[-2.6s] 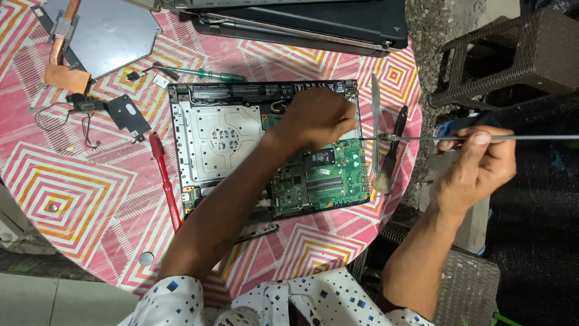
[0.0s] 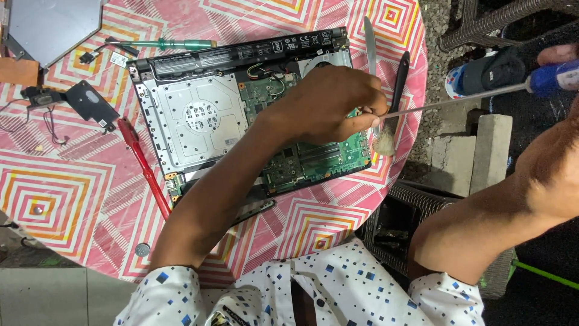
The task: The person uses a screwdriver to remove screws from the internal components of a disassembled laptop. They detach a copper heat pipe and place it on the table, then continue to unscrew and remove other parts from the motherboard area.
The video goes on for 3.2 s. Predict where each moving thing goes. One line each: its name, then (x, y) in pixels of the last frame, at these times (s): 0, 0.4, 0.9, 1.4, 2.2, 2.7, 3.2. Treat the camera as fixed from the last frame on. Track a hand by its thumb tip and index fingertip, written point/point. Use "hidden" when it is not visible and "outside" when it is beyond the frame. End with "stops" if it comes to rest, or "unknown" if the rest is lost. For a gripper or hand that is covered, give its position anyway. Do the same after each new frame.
long screwdriver with blue and white handle: hidden (497, 89) (497, 97) (498, 103) (484, 76) (459, 76) (456, 81)
left hand: (374, 120)/(370, 119) (368, 119)/(358, 119) (365, 120)/(356, 120) (362, 124)/(353, 122) (379, 124)/(382, 107) (378, 123)/(363, 116) (374, 120)/(380, 107)

